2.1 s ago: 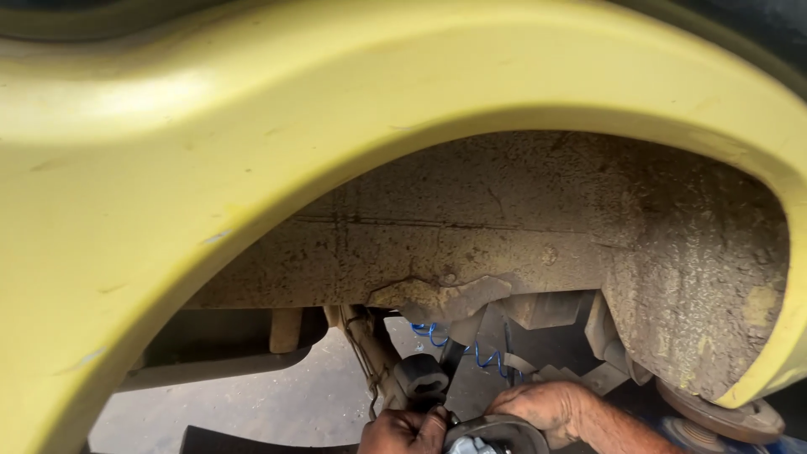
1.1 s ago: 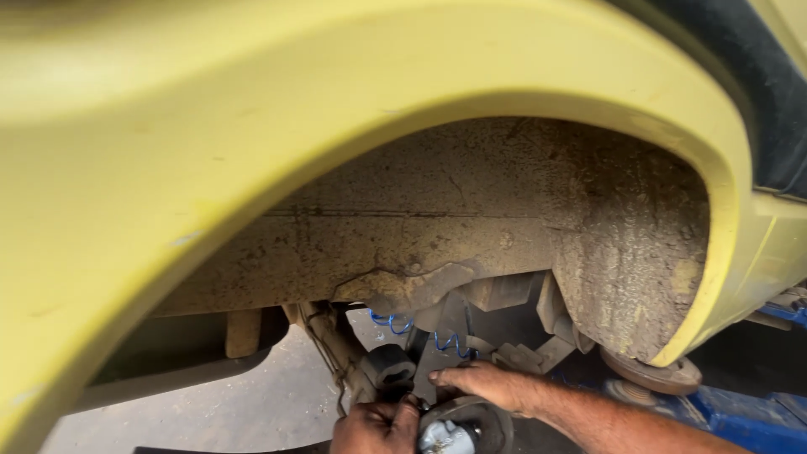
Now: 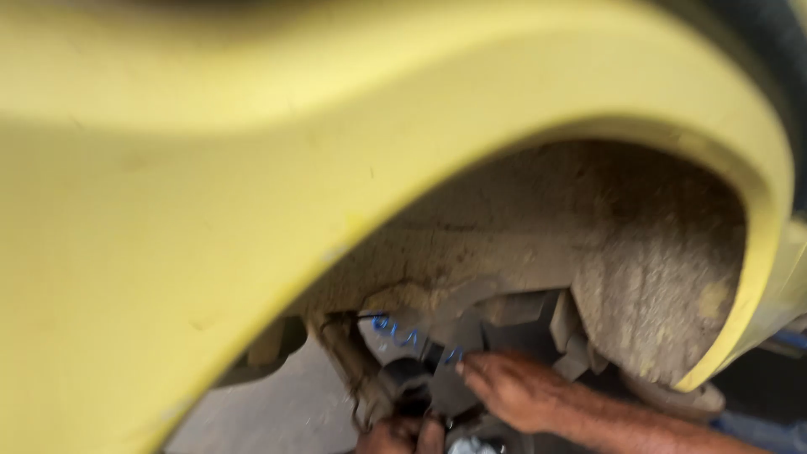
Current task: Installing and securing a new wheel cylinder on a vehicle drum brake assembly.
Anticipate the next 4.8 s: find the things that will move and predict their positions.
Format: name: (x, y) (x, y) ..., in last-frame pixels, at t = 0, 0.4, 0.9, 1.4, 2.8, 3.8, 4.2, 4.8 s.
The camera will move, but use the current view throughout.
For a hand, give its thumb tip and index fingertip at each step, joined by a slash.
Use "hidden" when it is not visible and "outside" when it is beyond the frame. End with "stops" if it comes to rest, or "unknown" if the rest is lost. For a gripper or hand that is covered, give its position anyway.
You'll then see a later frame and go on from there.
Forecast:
small silver combination wrench: hidden hidden (468, 405) (491, 401) hidden hidden hidden hidden
left hand: (425, 410)/(418, 434) (409, 422)/outside (408, 421)/(404, 452) (410, 422)/(404, 445) (421, 417)/(419, 447) (428, 415)/(426, 451) stops
right hand: (457, 364)/(472, 384) (448, 406)/(486, 406) (481, 408)/(480, 410) (480, 413)/(470, 413) (473, 420)/(466, 432) (462, 390)/(464, 398) (459, 382)/(477, 404) (457, 379)/(486, 408)

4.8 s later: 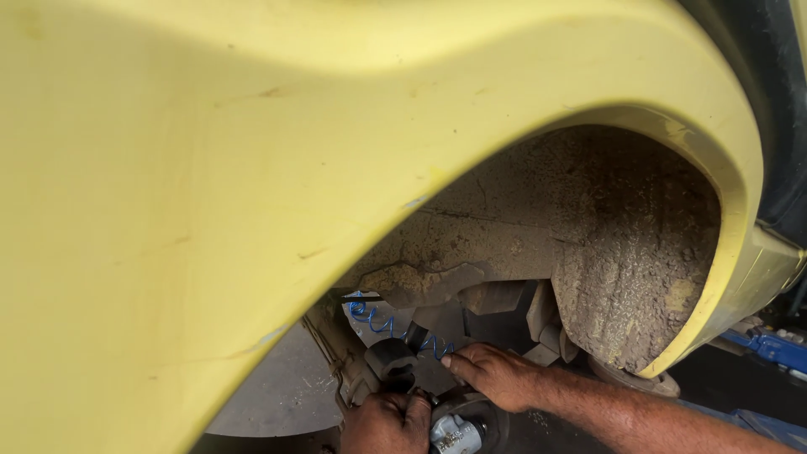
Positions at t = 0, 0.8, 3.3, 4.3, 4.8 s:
left hand: (423, 397)/(420, 427) (429, 398)/(433, 386) (410, 410)/(423, 404) (410, 428)/(427, 416) (428, 434)/(441, 423)
right hand: (451, 359)/(477, 388) (451, 357)/(477, 362) (482, 328)/(477, 326) (455, 347)/(471, 368) (463, 355)/(485, 370)

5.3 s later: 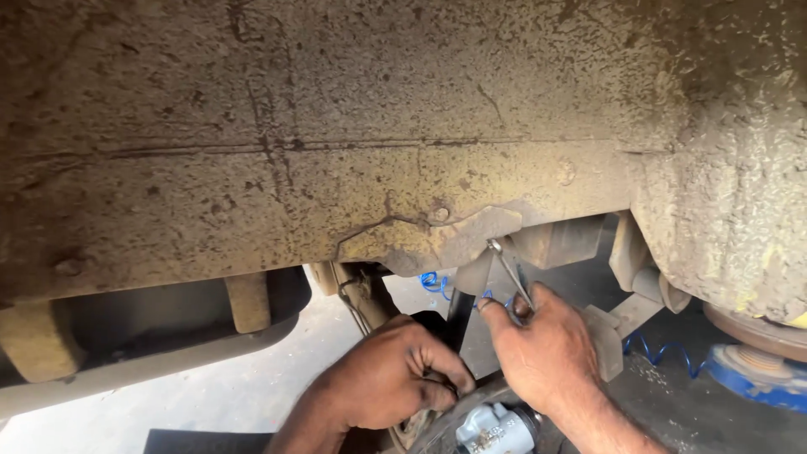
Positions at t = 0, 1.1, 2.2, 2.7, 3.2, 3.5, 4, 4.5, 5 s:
left hand: (456, 401)/(470, 388) (431, 418)/(472, 401) (436, 414)/(464, 404) (439, 416)/(462, 407) (426, 412)/(466, 400) (433, 416)/(462, 410) (432, 417)/(463, 411) (428, 415)/(463, 408) (438, 425)/(460, 414)
right hand: (489, 303)/(520, 320) (491, 315)/(520, 333) (490, 315)/(517, 333) (492, 320)/(516, 337) (493, 321)/(516, 334) (493, 324)/(513, 339) (493, 323)/(514, 340) (492, 325)/(512, 340) (516, 304)/(525, 316)

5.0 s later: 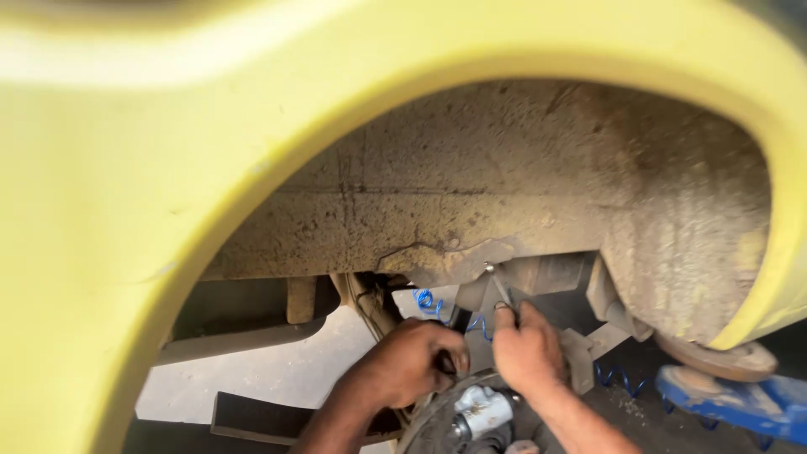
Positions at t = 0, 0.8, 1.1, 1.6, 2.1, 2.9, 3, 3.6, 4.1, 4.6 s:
small silver combination wrench: (501, 289) (532, 358) (517, 348) (511, 351) (505, 346) (500, 342) (501, 345) (510, 336) (504, 334) (497, 332)
left hand: (441, 392)/(457, 384) (449, 404)/(462, 401) (435, 393)/(457, 386) (433, 390)/(459, 386) (437, 386)/(461, 385) (437, 389)/(460, 387) (435, 390)/(461, 387) (441, 385)/(467, 384) stops
right hand: (502, 311)/(509, 323) (546, 354)/(551, 347) (520, 327)/(517, 339) (534, 316)/(523, 321) (526, 317)/(514, 319) (520, 306)/(512, 305) (528, 311)/(516, 311) (530, 310)/(520, 312) (475, 324)/(461, 290) (507, 297)/(501, 299)

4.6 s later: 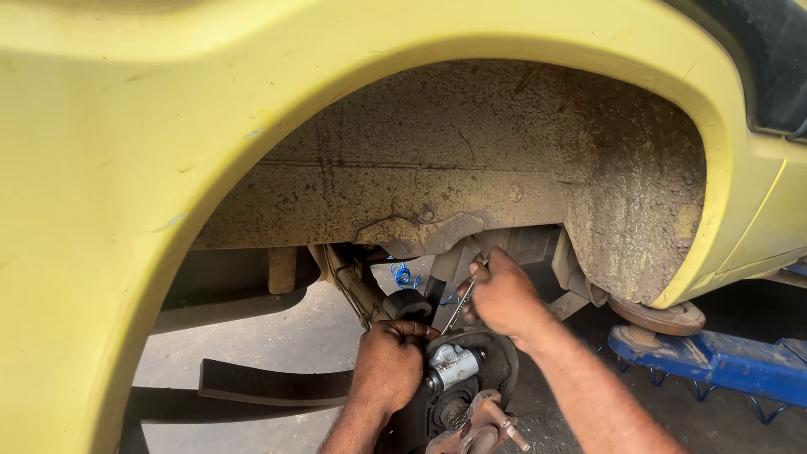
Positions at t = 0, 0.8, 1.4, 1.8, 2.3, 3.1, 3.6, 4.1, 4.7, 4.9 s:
small silver combination wrench: (463, 299) hidden hidden hidden (463, 298) (465, 305) (467, 308) (463, 325) hidden hidden
left hand: (411, 342)/(435, 341) (426, 339)/(419, 345) (423, 341)/(420, 345) (420, 339)/(419, 351) (414, 340)/(433, 341) (414, 344)/(432, 342) (412, 349)/(433, 347) (422, 337)/(439, 339) (468, 318)/(468, 329) (473, 314)/(468, 322)
right hand: (471, 267)/(467, 270) (399, 313)/(395, 291) (402, 312)/(385, 283) (394, 307)/(382, 282) (467, 262)/(461, 265) (441, 282)/(453, 268) (483, 274)/(477, 279) (480, 283)/(471, 302) (504, 264)/(487, 276) (509, 256)/(509, 268)

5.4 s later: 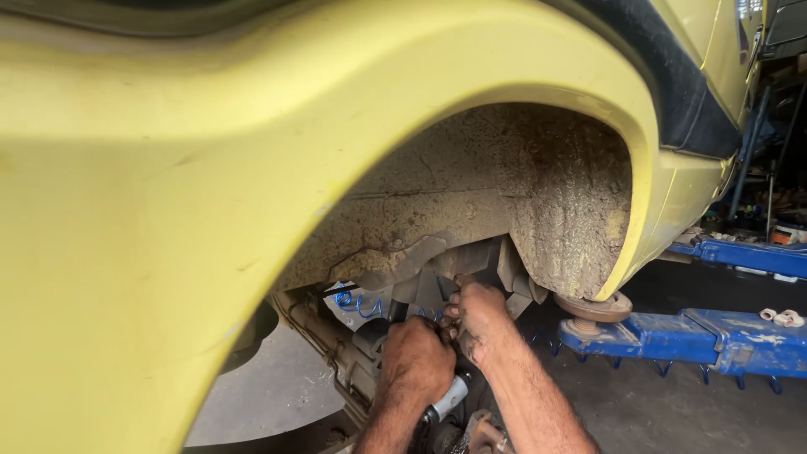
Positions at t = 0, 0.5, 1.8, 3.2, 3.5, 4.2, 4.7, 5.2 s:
small silver combination wrench: hidden hidden hidden hidden hidden (561, 258) (417, 360) hidden
left hand: (447, 331)/(439, 348) (448, 332)/(442, 347) (451, 336)/(419, 364) (441, 339)/(439, 359) (438, 352)/(432, 352) (427, 357)/(412, 382) (398, 384)/(408, 390) (399, 391)/(407, 410)
right hand: (459, 278)/(452, 289) (456, 270)/(448, 277) (464, 274)/(457, 287) (448, 277)/(441, 285) (438, 280)/(427, 282) (512, 266)/(492, 278) (453, 350)/(437, 355) (411, 373)/(418, 366)

